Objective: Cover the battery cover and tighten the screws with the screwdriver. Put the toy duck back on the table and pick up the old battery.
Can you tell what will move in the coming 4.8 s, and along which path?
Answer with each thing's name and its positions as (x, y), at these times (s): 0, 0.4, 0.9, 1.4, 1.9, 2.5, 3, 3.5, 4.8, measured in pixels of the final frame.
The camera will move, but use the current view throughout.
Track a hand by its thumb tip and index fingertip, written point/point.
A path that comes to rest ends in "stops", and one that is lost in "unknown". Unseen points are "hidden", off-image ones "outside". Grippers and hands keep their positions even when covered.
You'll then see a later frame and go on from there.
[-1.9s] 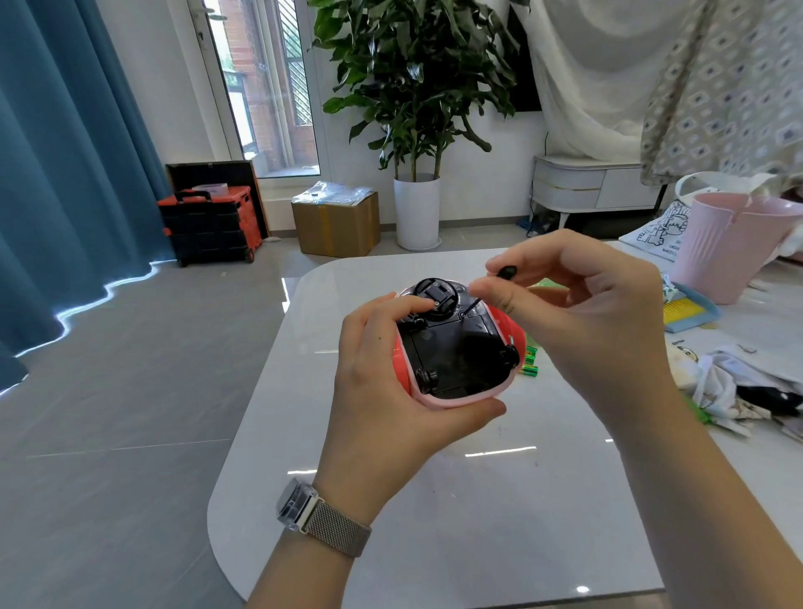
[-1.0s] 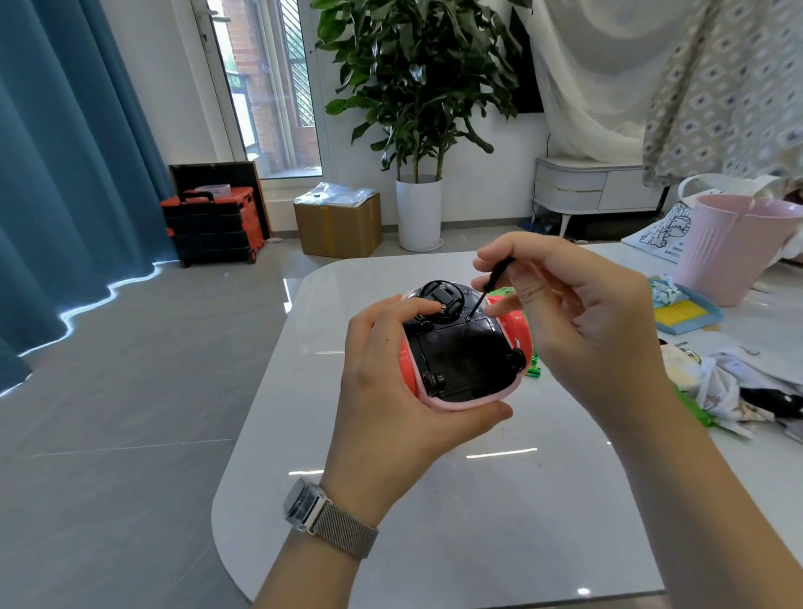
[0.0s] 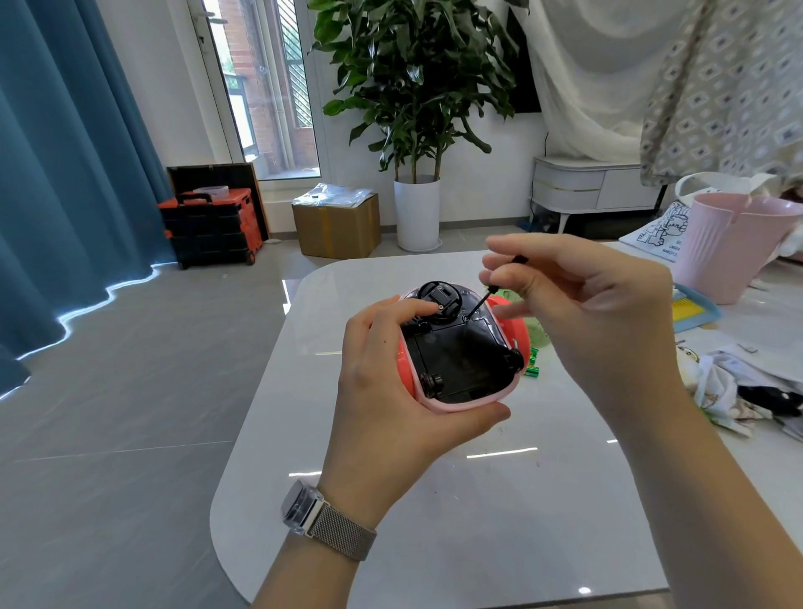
toy duck with sunglasses: (462, 349) (459, 348) (482, 360) (455, 347) (461, 349) (458, 349) (451, 349) (446, 361) (442, 371)
small black screwdriver: (494, 288) (489, 293) (500, 299) (492, 285) (487, 289) (494, 287) (592, 266) (538, 427) hidden
left hand: (510, 423)/(446, 307) (506, 419)/(443, 307) (527, 436)/(469, 311) (504, 417)/(441, 307) (510, 421)/(448, 310) (505, 419)/(443, 307) (498, 425)/(434, 308) (491, 447)/(419, 301) (470, 447)/(429, 350)
right hand: (504, 262)/(494, 232) (482, 272)/(503, 260) (480, 272)/(488, 231) (513, 263)/(495, 243) (491, 268)/(492, 243) (494, 258)/(503, 267) (611, 234)/(590, 233) (509, 317)/(468, 377) (445, 397)/(452, 366)

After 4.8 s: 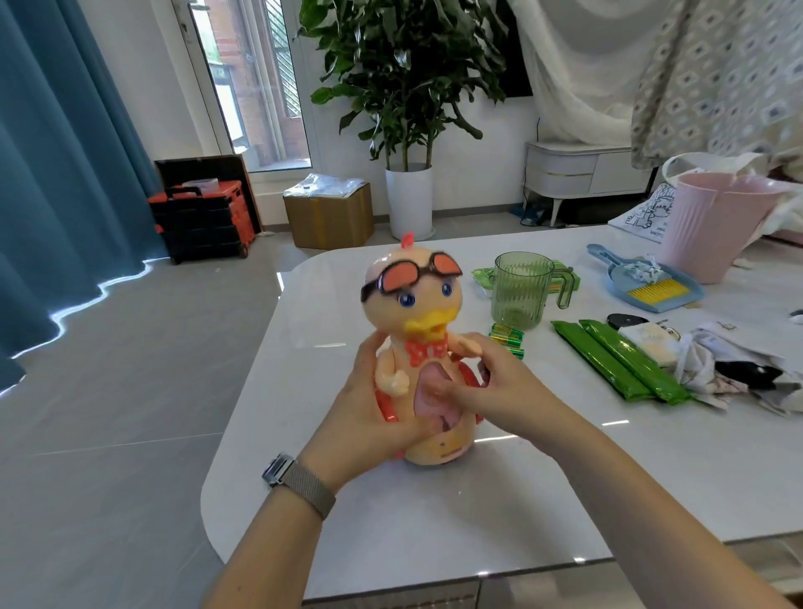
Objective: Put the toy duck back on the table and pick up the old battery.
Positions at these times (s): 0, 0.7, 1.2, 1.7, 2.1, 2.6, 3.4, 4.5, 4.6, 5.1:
toy duck with sunglasses: (423, 353) (403, 323) (399, 304) stops
small black screwdriver: hidden (508, 405) (498, 394) (411, 385) (348, 411) (358, 407) (372, 429) (375, 430) (374, 430) (368, 417)
bunch of green batteries: (507, 340) (507, 340) (507, 340) (507, 340) (507, 340) (507, 340) (495, 339) (487, 346) (489, 346) (524, 361)
left hand: (449, 425)/(410, 333) (403, 379)/(376, 329) (383, 339)/(346, 323) (398, 399)/(425, 400) (345, 386)/(372, 380) (361, 381)/(378, 359) (386, 400)/(397, 386) (388, 397)/(398, 387) (386, 394)/(398, 386) (378, 391)/(400, 379)
right hand: (427, 379)/(434, 349) (468, 342)/(464, 347) (471, 343)/(454, 355) (415, 378)/(413, 384) (421, 412)/(416, 406) (496, 356)/(499, 336) (512, 345)/(513, 329) (511, 350)/(504, 338) (508, 357)/(507, 347) (496, 337)/(491, 332)

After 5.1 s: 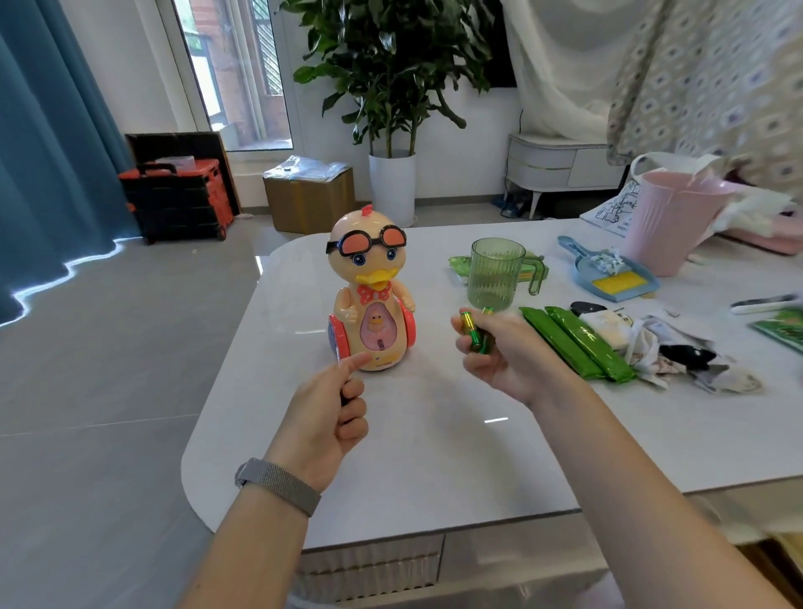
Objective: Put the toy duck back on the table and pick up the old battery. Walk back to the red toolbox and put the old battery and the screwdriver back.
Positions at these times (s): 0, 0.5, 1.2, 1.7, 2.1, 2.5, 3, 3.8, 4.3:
small black screwdriver: (343, 390) (231, 406) (142, 215) hidden hidden outside outside outside outside
bunch of green batteries: (477, 333) (329, 420) (153, 75) hidden hidden outside outside outside outside
left hand: (352, 366)/(373, 356) (250, 386)/(278, 373) (147, 196)/(179, 195) unknown
right hand: (464, 319)/(460, 315) (328, 391)/(322, 399) (214, 172)/(197, 174) unknown

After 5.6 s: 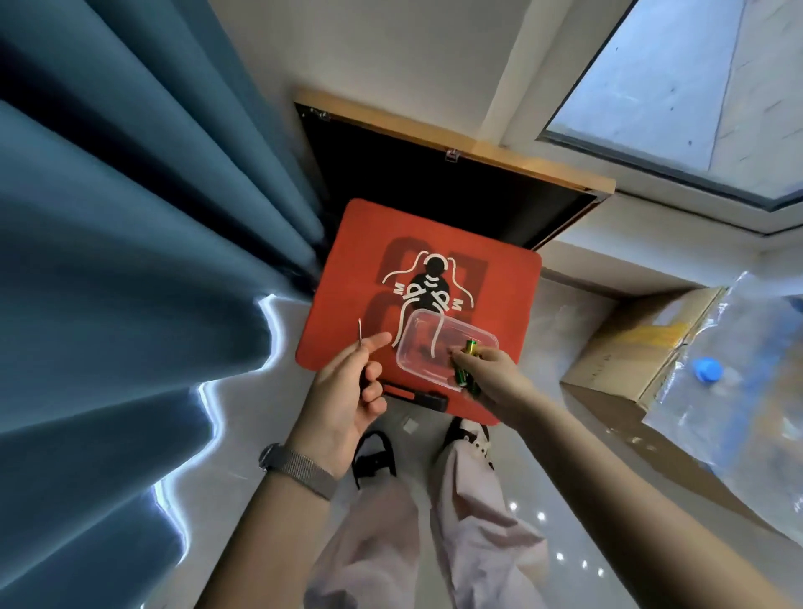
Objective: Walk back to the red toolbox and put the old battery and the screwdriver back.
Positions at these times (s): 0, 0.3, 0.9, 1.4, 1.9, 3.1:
small black screwdriver: (361, 354) (339, 366) (336, 364) (360, 357) (417, 376) (445, 356)
bunch of green batteries: (467, 364) (440, 342) (417, 343) stops
left hand: (370, 344)/(394, 336) (347, 357)/(368, 352) (345, 357)/(364, 352) (364, 349)/(386, 349) (424, 359)/(441, 358) (413, 385)/(428, 378)
right hand: (452, 351)/(446, 362) (425, 343)/(422, 350) (414, 350)/(424, 351) (423, 358)/(431, 345) (421, 386)/(414, 381) (450, 358)/(453, 357)

